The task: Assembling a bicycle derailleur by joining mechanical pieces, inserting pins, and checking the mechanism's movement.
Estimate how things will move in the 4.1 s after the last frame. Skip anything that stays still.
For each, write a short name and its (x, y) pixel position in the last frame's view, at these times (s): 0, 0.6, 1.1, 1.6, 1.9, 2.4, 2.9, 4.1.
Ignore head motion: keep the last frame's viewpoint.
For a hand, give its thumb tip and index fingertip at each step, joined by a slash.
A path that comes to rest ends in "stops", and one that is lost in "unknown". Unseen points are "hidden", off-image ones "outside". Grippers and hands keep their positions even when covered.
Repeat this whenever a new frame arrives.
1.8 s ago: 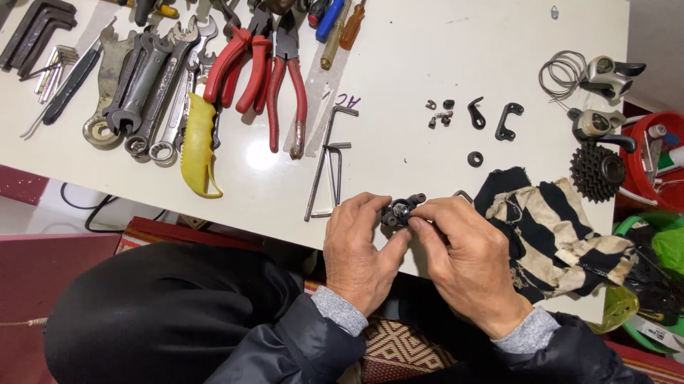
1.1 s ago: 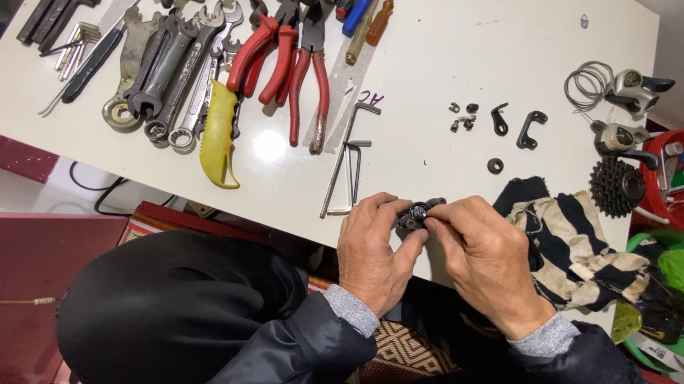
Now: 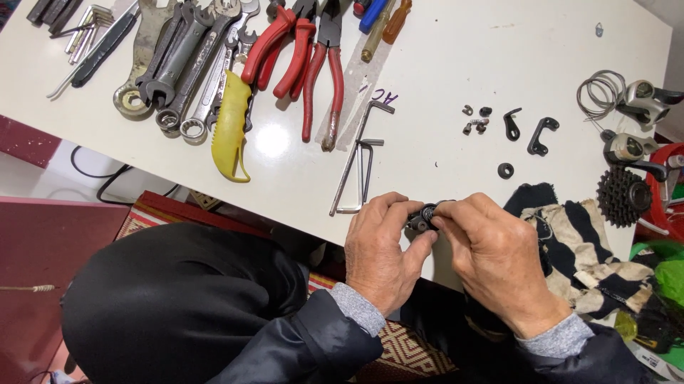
black round washer cap: (506, 171) (506, 171) (506, 171) (506, 171) (506, 171) (506, 171) (506, 171) (469, 212)
black and beige striped rag: (577, 252) (577, 252) (577, 252) (577, 252) (577, 252) (577, 252) (546, 263) (568, 249)
right hand: (444, 221)/(440, 215) (439, 226)/(434, 213) (439, 224)/(434, 212) (442, 227)/(436, 207) (447, 227)/(437, 208) (464, 237)/(469, 211) (512, 248)/(516, 232) (469, 224)/(469, 198)

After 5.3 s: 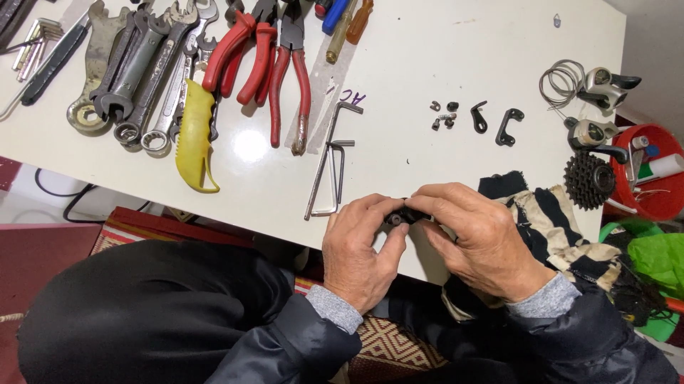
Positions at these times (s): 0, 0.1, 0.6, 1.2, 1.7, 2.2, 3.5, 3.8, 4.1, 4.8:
black derailleur body: (402, 217) (402, 217) (402, 217) (407, 213) (407, 213) (409, 212) (406, 214) (413, 212) (423, 211) (417, 205)
left hand: (400, 230)/(400, 205) (401, 231)/(400, 205) (404, 232)/(400, 207) (405, 229)/(399, 206) (402, 229)/(399, 206) (405, 229)/(401, 207) (403, 236)/(399, 203) (400, 212)/(395, 195) (415, 213)/(411, 206) (403, 203)/(400, 195)
right hand: (426, 229)/(410, 203) (426, 228)/(412, 204) (426, 228)/(407, 202) (420, 225)/(413, 201) (420, 223)/(412, 201) (428, 223)/(417, 197) (428, 226)/(416, 197) (432, 223)/(429, 198) stops

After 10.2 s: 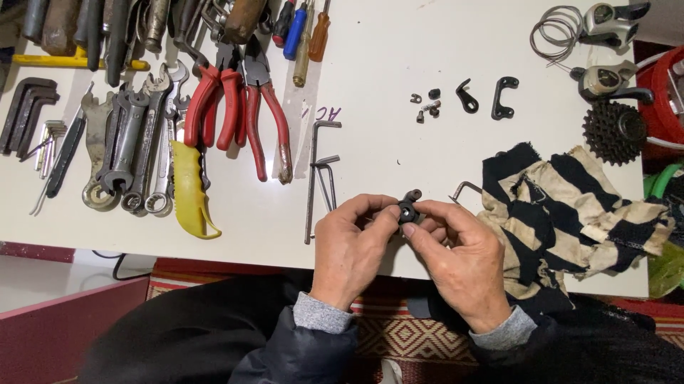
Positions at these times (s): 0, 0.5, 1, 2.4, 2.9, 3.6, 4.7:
black and beige striped rag: (562, 215) (562, 215) (562, 215) (552, 241) (585, 206) (629, 197) (629, 197)
left hand: (392, 215)/(396, 210) (391, 215)/(395, 213) (394, 214)/(393, 214) (406, 218)/(396, 219) (408, 217)/(398, 224) (405, 215)/(395, 215) (404, 210)/(398, 205)
right hand: (409, 235)/(412, 207) (410, 233)/(412, 209) (409, 233)/(411, 209) (586, 248)/(584, 220) (660, 204)/(683, 161) (413, 228)/(415, 217) (414, 220)/(414, 213)

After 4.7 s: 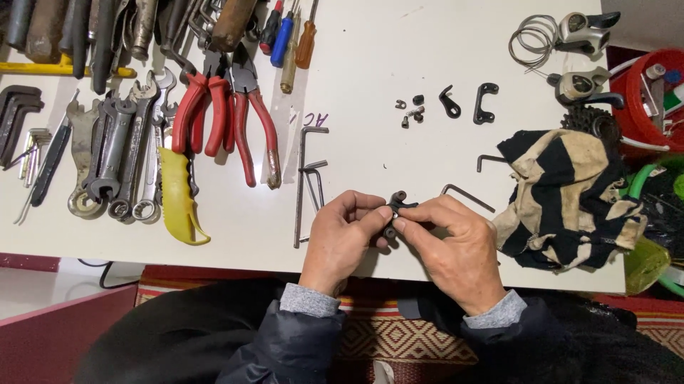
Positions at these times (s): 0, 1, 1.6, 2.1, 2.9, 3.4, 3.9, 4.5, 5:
black derailleur body: (394, 214) (407, 205) (407, 213) (401, 216) (429, 247) stops
black round washer cap: hidden hidden (402, 214) (399, 217) (410, 236) stops
black lever arm with hole: (449, 103) (449, 103) (449, 103) (448, 103) (497, 227) (525, 212) (516, 216) (531, 235) (528, 232)
black and beige striped rag: (566, 199) (566, 199) (566, 199) (566, 199) (566, 199) (566, 199) (564, 194) (570, 234) (538, 237)
left hand: (388, 213)/(383, 209) (389, 208)/(390, 205) (391, 214)/(389, 207) (392, 209)/(386, 208) (501, 273)/(500, 214) (553, 265)/(546, 239) (516, 252)/(515, 229) (530, 267)/(527, 244) (528, 266)/(541, 248)
right hand: (397, 222)/(398, 215) (406, 221)/(405, 217) (491, 139)/(485, 135) (457, 99)/(451, 86) (513, 228)/(495, 225) (555, 216)/(531, 221) (543, 232)/(535, 217) (599, 269)/(602, 215) (561, 230)/(576, 217)

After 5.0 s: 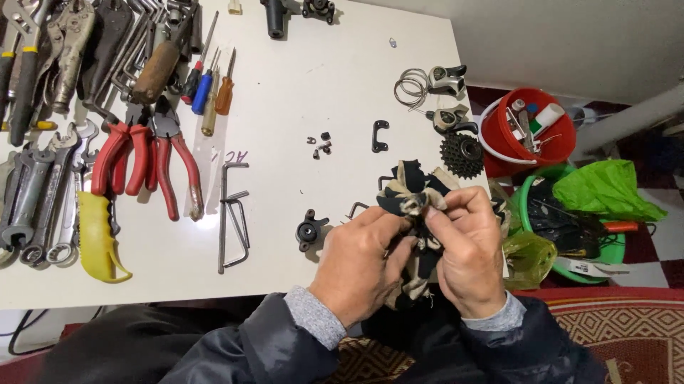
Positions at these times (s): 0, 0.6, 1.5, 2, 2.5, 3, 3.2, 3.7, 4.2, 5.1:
black lever arm with hole: (411, 222) (408, 223) (403, 224) (401, 223) stops
black and beige striped rag: (417, 224) (423, 211) (414, 225) (413, 224) (414, 224) (416, 220) (417, 221) (417, 217) (412, 213) (429, 213)
left hand: (403, 244)/(408, 228) (385, 247)/(393, 230) (391, 243)/(390, 225) (390, 241)/(388, 222) (388, 240)/(389, 221) (390, 240)/(388, 223) (390, 237)/(391, 219) (388, 228)/(399, 239) (384, 223)/(396, 230) (382, 218)/(398, 232)
right hand: (432, 216)/(441, 204) (418, 229)/(418, 211) (435, 213)/(435, 194) (435, 214)/(435, 193) (436, 216)/(435, 192) (444, 209)/(442, 186) (452, 209)/(452, 187) (416, 232)/(415, 223) (434, 223)/(434, 201) (460, 190)/(450, 174)

